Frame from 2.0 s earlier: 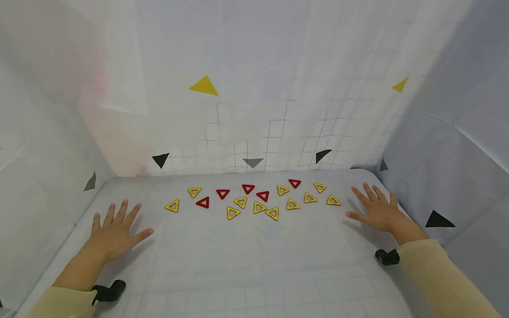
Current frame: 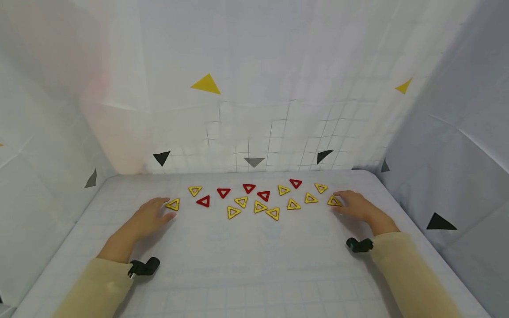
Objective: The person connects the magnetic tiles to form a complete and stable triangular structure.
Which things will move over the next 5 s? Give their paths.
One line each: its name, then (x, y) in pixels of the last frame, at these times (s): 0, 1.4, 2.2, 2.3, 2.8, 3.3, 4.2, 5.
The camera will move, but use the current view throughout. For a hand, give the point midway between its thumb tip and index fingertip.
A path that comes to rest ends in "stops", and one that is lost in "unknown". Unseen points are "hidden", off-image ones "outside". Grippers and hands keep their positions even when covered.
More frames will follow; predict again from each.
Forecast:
yellow triangular magnetic tile: (173, 205) (175, 207) (178, 215) (179, 217) (187, 226) (200, 233) (229, 239) (244, 238)
yellow triangular magnetic tile: (334, 201) (331, 206) (328, 212) (327, 214) (318, 223) (305, 229) (281, 237) (268, 239)
left hand: (177, 207) (184, 208) (188, 219) (189, 221) (195, 229) (207, 235) (237, 243) (252, 240)
right hand: (338, 201) (332, 207) (329, 214) (328, 215) (320, 224) (307, 231) (284, 239) (269, 241)

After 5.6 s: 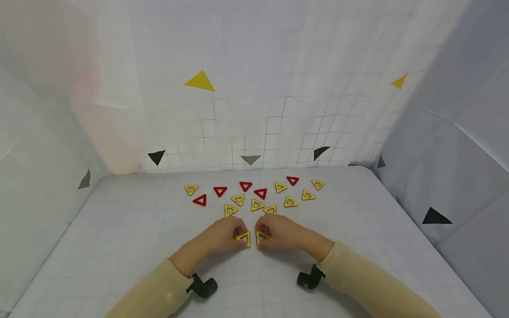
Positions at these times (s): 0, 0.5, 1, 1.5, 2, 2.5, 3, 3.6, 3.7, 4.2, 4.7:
left hand: (253, 241) (253, 241) (253, 241) (253, 240) (253, 240) (253, 239) (232, 222) (209, 204) stops

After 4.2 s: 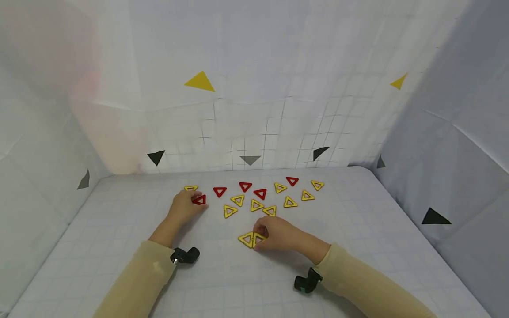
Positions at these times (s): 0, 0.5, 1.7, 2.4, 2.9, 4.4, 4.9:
red triangular magnetic tile: (200, 200) (200, 202) (204, 217) (212, 229) (223, 239) (236, 243) (236, 243)
left hand: (209, 200) (209, 202) (214, 218) (220, 233) (232, 241) (243, 246) (241, 246)

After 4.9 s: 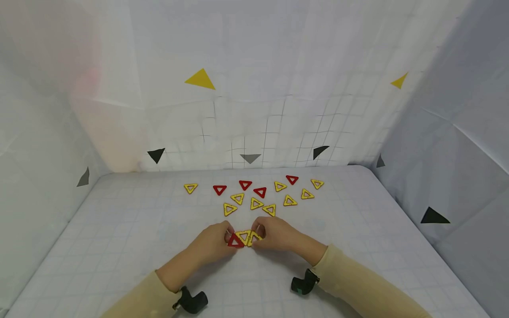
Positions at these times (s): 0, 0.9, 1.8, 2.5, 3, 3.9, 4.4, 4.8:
yellow triangular magnetic tile: (253, 238) (254, 236) (252, 234) (247, 235) (244, 233) (240, 234) stops
red triangular magnetic tile: (235, 241) (236, 239) (239, 235) (242, 235) (243, 236) stops
left hand: (241, 244) (242, 241) (245, 236) stops
right hand: (258, 241) (258, 240) (255, 236) (253, 236) (251, 236) (254, 237) (266, 226) (275, 216)

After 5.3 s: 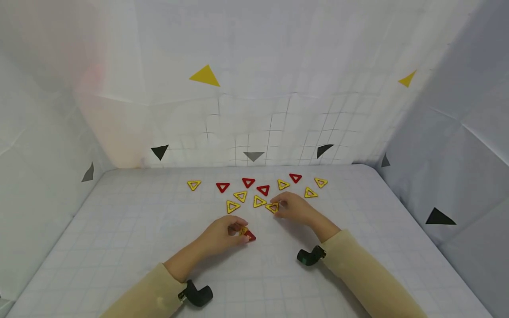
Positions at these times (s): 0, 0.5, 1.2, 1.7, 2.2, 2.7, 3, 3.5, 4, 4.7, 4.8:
yellow triangular magnetic tile: (273, 208) (273, 211) (271, 223) (265, 230) (260, 232) (257, 232) stops
right hand: (277, 210) (276, 214) (275, 225) (269, 231) (264, 233) (262, 234) stops

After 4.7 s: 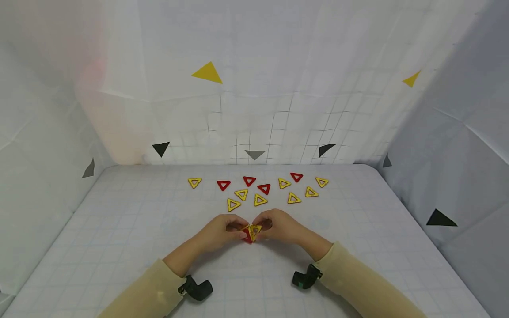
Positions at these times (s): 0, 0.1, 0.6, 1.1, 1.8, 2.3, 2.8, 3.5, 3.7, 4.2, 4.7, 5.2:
yellow triangular magnetic tile: (247, 231) (247, 231) (246, 231) (246, 230) (245, 229) (245, 229) (243, 230) (213, 222) (200, 218) hidden hidden hidden
red triangular magnetic tile: (247, 236) (247, 236) (246, 236) (246, 236) (247, 235) (247, 235) (247, 235) (219, 227) (207, 222) (185, 214) (171, 210) (164, 207)
left hand: (251, 231) (251, 231) (250, 231) (251, 232) (252, 231) (253, 231) (256, 232) (227, 223) (215, 218) (191, 209) (176, 204) (170, 201)
right hand: (259, 233) (259, 233) (256, 234) (255, 233) (254, 234) (262, 231) (279, 222) (306, 208) (310, 203) (316, 194) stops

